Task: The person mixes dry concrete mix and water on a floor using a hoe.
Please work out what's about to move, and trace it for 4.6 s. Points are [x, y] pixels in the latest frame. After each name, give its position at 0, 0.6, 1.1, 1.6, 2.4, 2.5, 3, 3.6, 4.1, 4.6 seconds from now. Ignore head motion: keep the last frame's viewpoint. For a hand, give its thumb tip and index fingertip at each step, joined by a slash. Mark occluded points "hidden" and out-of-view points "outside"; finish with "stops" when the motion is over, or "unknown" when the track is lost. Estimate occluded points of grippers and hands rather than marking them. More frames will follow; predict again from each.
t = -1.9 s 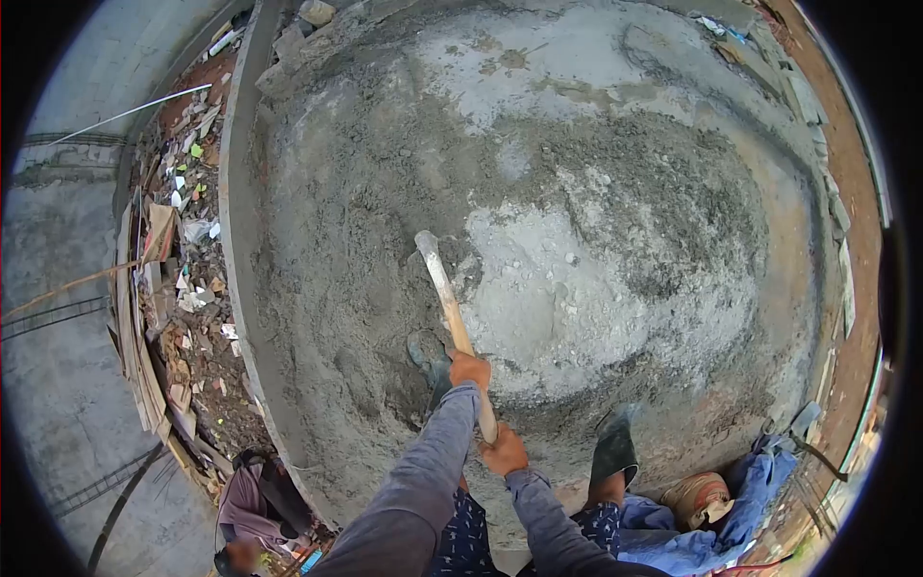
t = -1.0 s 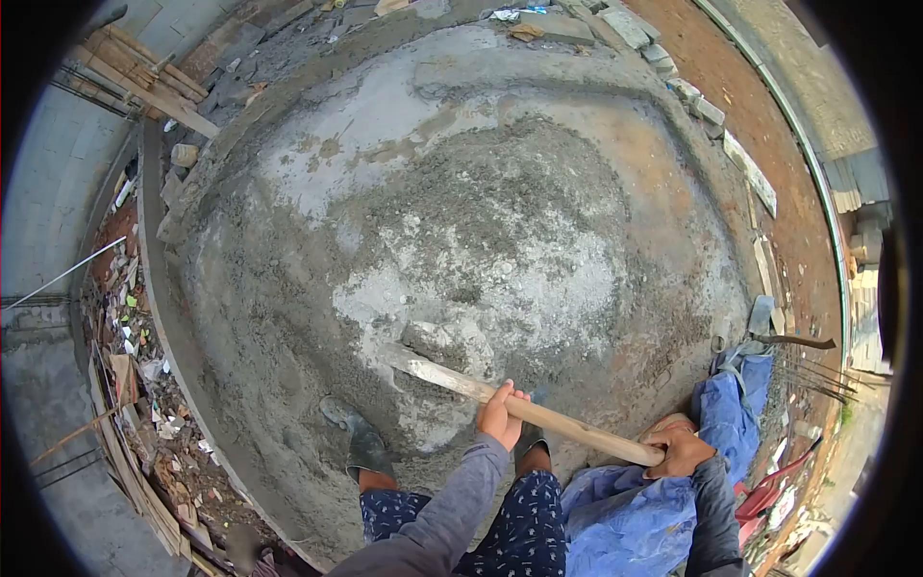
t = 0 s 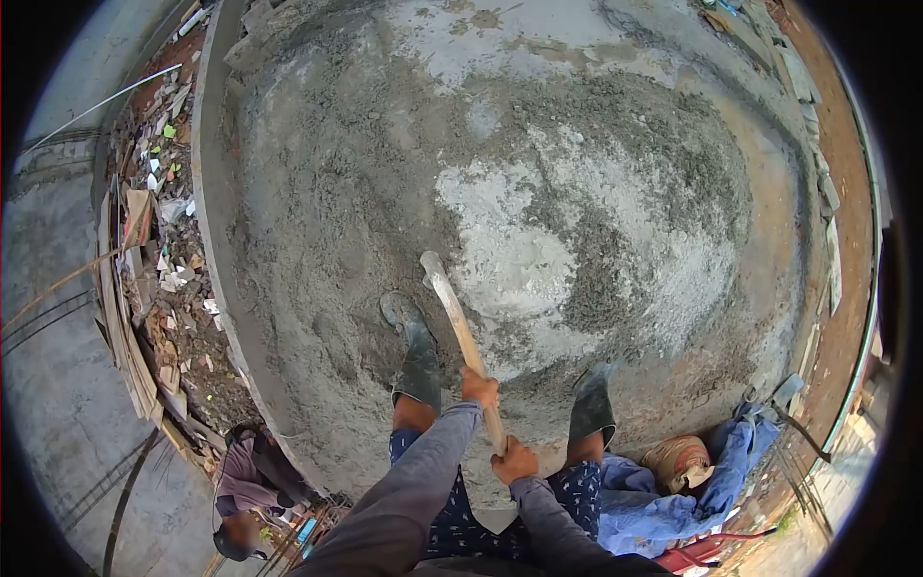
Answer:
wooden-handled hoe: [463, 332] [556, 392] [620, 372] [329, 288] [311, 157] [313, 166] [384, 244] [500, 359] [582, 394] [733, 390]
left hand: [490, 378]/[471, 373] [545, 355]/[542, 367] [650, 356]/[649, 372] [363, 292]/[361, 300] [334, 187]/[324, 188] [336, 198]/[326, 200] [409, 280]/[396, 280] [518, 392]/[505, 391] [566, 366]/[561, 373] [748, 382]/[743, 390]
right hand: [494, 453]/[503, 440] [645, 516]/[651, 491] [737, 447]/[739, 439] [464, 442]/[465, 414] [331, 258]/[342, 245] [333, 271]/[345, 258] [415, 361]/[428, 347] [533, 471]/[544, 460] [649, 503]/[650, 483] [786, 485]/[788, 463]

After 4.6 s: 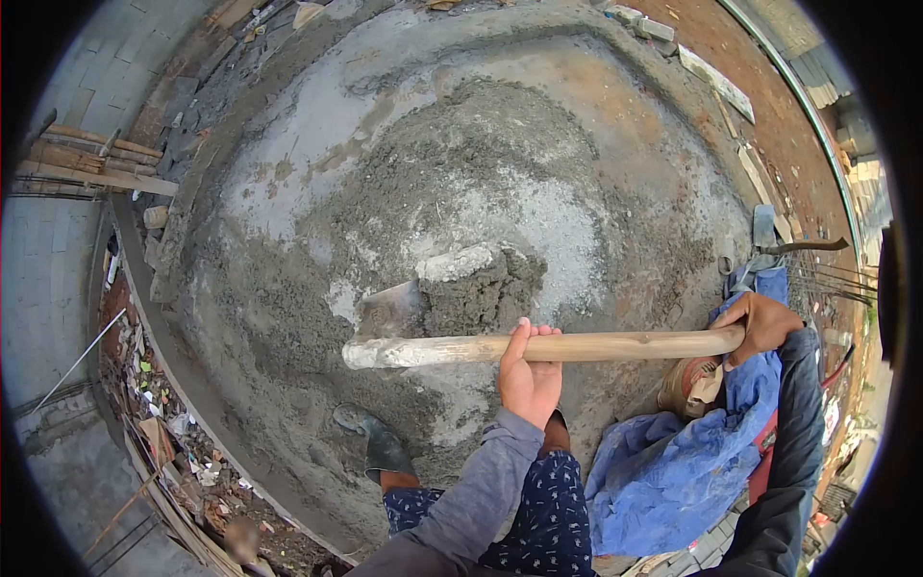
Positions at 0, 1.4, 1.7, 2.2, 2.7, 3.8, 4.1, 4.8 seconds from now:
wooden-handled hoe: [490, 349] [242, 331] [296, 339] [350, 344] [445, 335] [248, 382] [297, 400] [393, 419]
left hand: [519, 326]/[521, 335] [272, 351]/[262, 353] [336, 364]/[322, 367] [374, 332]/[377, 335] [484, 324]/[478, 327] [268, 388]/[266, 391] [323, 408]/[321, 411] [418, 410]/[420, 413]
right hand: [723, 371]/[710, 344] [276, 386]/[282, 379] [340, 405]/[348, 396] [412, 426]/[421, 423] [670, 423]/[663, 404] [289, 437]/[292, 427] [347, 460]/[352, 449] [449, 476]/[459, 463]

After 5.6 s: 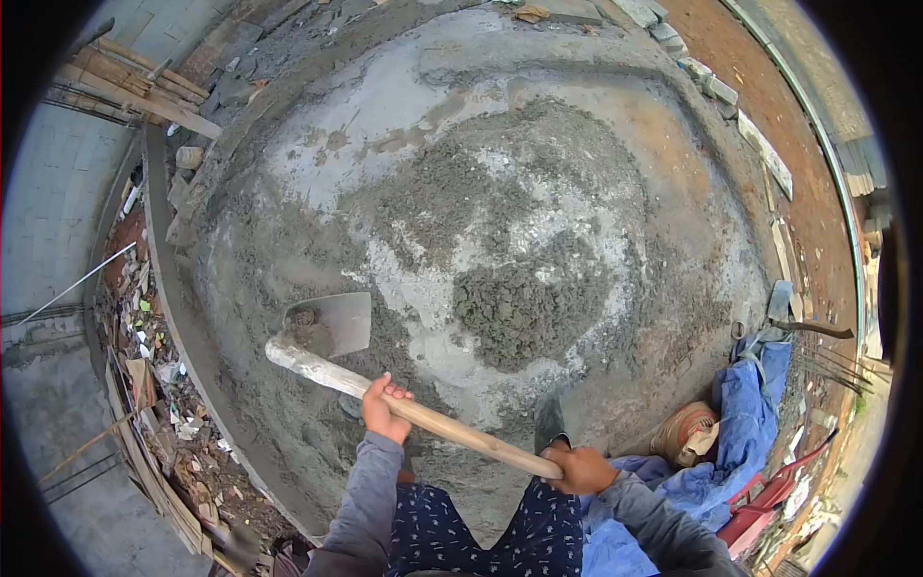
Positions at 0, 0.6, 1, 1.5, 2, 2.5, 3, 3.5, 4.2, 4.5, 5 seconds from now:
wooden-handled hoe: [378, 395] [423, 389] [446, 403] [490, 396] [248, 379] [331, 353] [415, 408] [516, 388] [353, 421] [320, 401] [272, 332]
left hand: [386, 374]/[385, 386] [453, 402]/[449, 404] [454, 376]/[452, 383] [510, 377]/[508, 390] [262, 370]/[262, 375] [372, 388]/[365, 387] [465, 429]/[465, 429] [508, 354]/[507, 369] [367, 404]/[366, 413] [333, 396]/[334, 398] [295, 344]/[290, 348]
right hand: [551, 480]/[546, 457] [473, 481]/[483, 468] [545, 506]/[552, 484] [661, 468]/[659, 455] [361, 475]/[358, 450] [380, 430]/[387, 415] [466, 480]/[479, 465] [718, 482]/[718, 451] [497, 509]/[502, 489] [408, 485]/[412, 469] [307, 393]/[313, 381]

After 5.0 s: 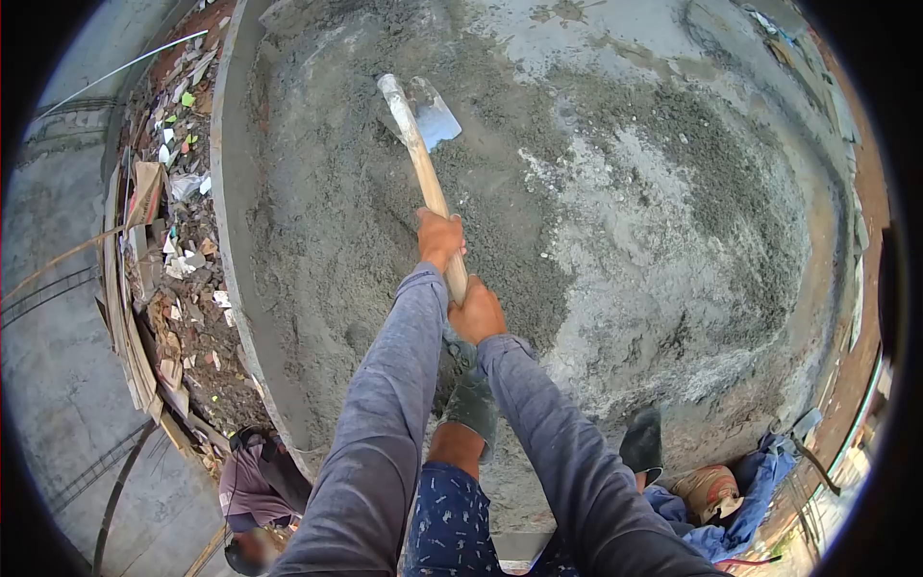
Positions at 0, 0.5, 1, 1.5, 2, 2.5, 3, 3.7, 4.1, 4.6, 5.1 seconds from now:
wooden-handled hoe: [428, 180] [547, 347] [621, 419] [807, 448] [686, 431] [496, 301] [584, 442] [759, 494] [820, 476] outside outside
left hand: [457, 217]/[438, 219] [568, 401]/[546, 394] [633, 442]/[622, 441] [800, 420]/[793, 431] [712, 411]/[705, 424] [522, 338]/[512, 343] [598, 482]/[582, 476] [735, 436]/[730, 445] [839, 457]/[832, 468] unknown
right hand: [453, 307]/[467, 290] [564, 482]/[575, 469] [630, 526]/[639, 514] unknown

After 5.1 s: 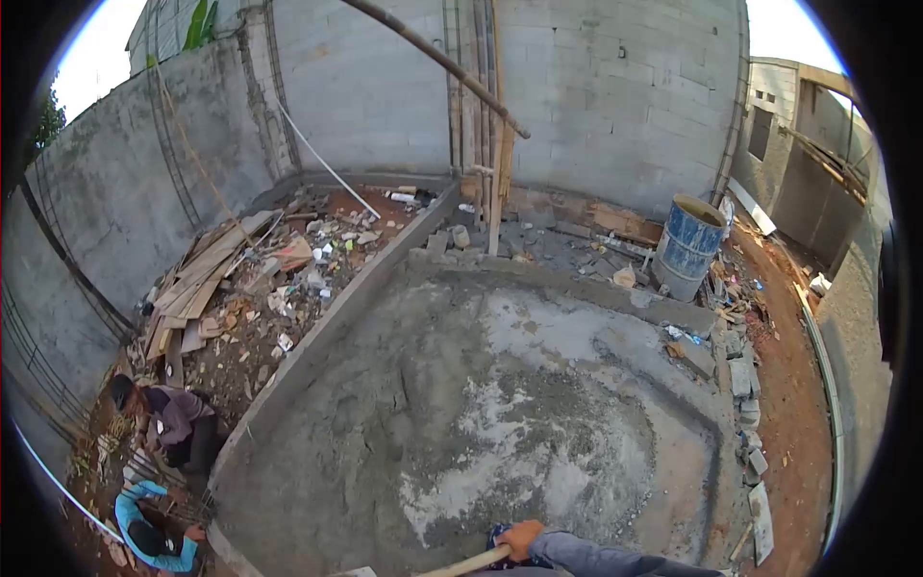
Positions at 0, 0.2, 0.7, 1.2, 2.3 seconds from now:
wooden-handled hoe: outside outside outside [304, 573] [434, 504]

